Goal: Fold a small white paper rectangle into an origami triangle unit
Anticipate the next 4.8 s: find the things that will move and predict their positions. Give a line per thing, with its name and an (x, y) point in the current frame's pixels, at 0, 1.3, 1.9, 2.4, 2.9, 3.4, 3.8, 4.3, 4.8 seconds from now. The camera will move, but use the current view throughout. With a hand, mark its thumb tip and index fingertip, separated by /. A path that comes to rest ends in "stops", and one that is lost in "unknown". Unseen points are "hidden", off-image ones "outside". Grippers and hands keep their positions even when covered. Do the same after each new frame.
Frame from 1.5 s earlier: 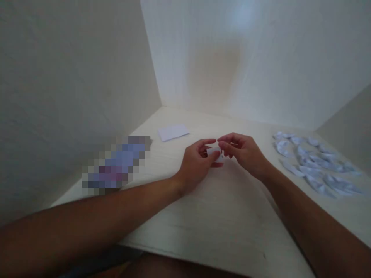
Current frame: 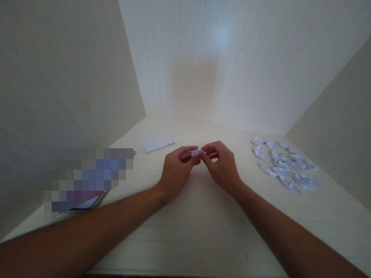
small folded white paper: (197, 154) (205, 151) (204, 152) (202, 146) (203, 145) (202, 141) (204, 142) (204, 142) (204, 145)
left hand: (206, 157)/(199, 149) (204, 152)/(203, 148) (204, 153)/(203, 151) (200, 146)/(200, 143) (201, 143)/(199, 143) (204, 146)/(198, 137) stops
right hand: (201, 154)/(203, 152) (207, 150)/(206, 149) (207, 153)/(205, 150) (206, 149)/(204, 144) (204, 152)/(205, 144) (203, 150)/(207, 146) (203, 147)/(211, 138) (203, 148)/(211, 139) (200, 148)/(209, 143)

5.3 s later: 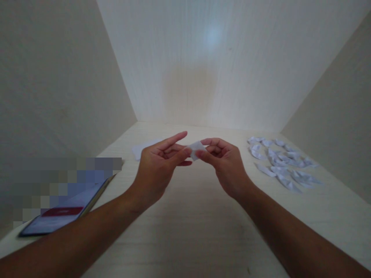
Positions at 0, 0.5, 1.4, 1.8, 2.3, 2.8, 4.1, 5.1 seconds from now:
left hand: (194, 150)/(187, 133) (193, 150)/(185, 132) (199, 154)/(193, 150) (196, 155)/(196, 147) (196, 155)/(198, 147) (196, 155)/(198, 150) (196, 150)/(195, 150) (194, 152)/(192, 154)
right hand: (194, 153)/(200, 146) (198, 149)/(202, 138) (196, 154)/(195, 152) (195, 154)/(198, 150) (194, 156)/(199, 150) (192, 156)/(196, 148) (194, 152)/(196, 153) (193, 157)/(193, 156)

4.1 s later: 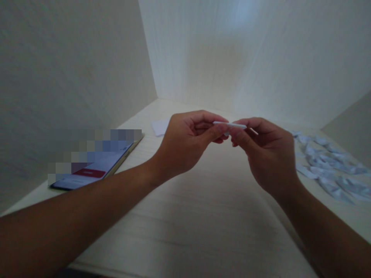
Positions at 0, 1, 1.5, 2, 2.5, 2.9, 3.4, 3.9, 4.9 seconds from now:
small folded white paper: (229, 127) (230, 133) (222, 141) (221, 139) (226, 132) (224, 131) (221, 138) (222, 135) (222, 139)
left hand: (232, 127)/(230, 127) (228, 130)/(225, 132) (226, 134)/(223, 137) (225, 135)/(223, 138) (225, 134)/(229, 133) (223, 134)/(228, 129) (218, 134)/(226, 130) (218, 134)/(223, 134) (227, 139)/(224, 136)
right hand: (230, 129)/(232, 130) (226, 135)/(227, 134) (224, 137)/(227, 143) (226, 139)/(226, 148) (227, 134)/(231, 142) (224, 135)/(227, 144) (221, 139)/(223, 143) (220, 137)/(223, 133) (222, 136)/(222, 134)

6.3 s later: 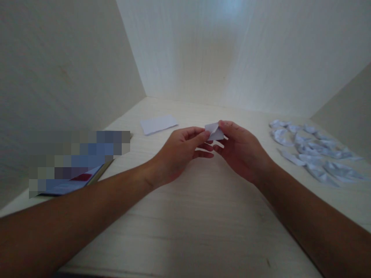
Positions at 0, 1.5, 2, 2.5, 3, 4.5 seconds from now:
small folded white paper: (214, 131) (212, 127) (216, 129) (212, 135) (208, 133) (207, 138)
left hand: (214, 133)/(215, 138) (207, 124)/(212, 119) (214, 131)/(215, 120) (212, 134)/(211, 132) (215, 126)/(208, 136) (213, 135)/(208, 136)
right hand: (218, 121)/(219, 130) (218, 121)/(216, 128) (212, 131)/(215, 129) (208, 139)/(208, 135) (210, 131)/(203, 128) (208, 134)/(207, 136)

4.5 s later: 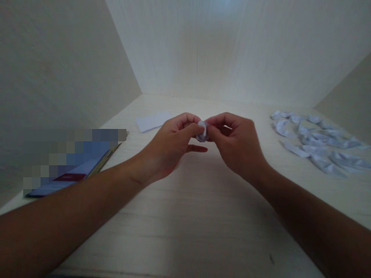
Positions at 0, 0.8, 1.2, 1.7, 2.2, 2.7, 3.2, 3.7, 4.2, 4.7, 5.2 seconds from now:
small folded white paper: (202, 131) (204, 149) (202, 155) (200, 155) (201, 145) (201, 144) (203, 140) (198, 132) stops
left hand: (208, 128)/(204, 130) (208, 141)/(206, 146) (208, 147)/(204, 151) (204, 151)/(203, 154) (202, 140)/(200, 141) (199, 143)/(201, 141) (202, 141)/(198, 136) (195, 129)/(194, 133) (196, 132)/(195, 136) stops
right hand: (204, 128)/(203, 129) (204, 140)/(205, 143) (201, 148)/(204, 149) (202, 149)/(203, 149) (202, 139)/(201, 145) (205, 138)/(203, 142) (209, 136)/(206, 134) (199, 140)/(193, 131) (202, 137)/(194, 141) stops

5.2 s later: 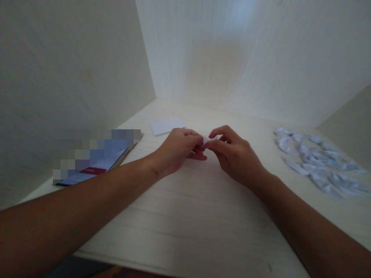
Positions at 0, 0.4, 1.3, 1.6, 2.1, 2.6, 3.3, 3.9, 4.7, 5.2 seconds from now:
small folded white paper: (207, 141) (205, 146) (204, 151) stops
left hand: (206, 142)/(205, 143) (204, 145)/(205, 148) (204, 149)/(205, 151) (202, 150)/(207, 150) (201, 151)/(206, 152) (199, 151)/(203, 152) (199, 150)/(203, 150) (199, 150)/(202, 150) (201, 148)/(203, 145) (203, 149)/(204, 150)
right hand: (215, 147)/(206, 151) (211, 150)/(205, 152) (209, 154)/(207, 156) (208, 156)/(209, 160) (211, 157)/(205, 159) (208, 155)/(205, 158) (212, 155)/(201, 156) (215, 156)/(203, 159) (215, 153)/(201, 153) (215, 153)/(204, 153)

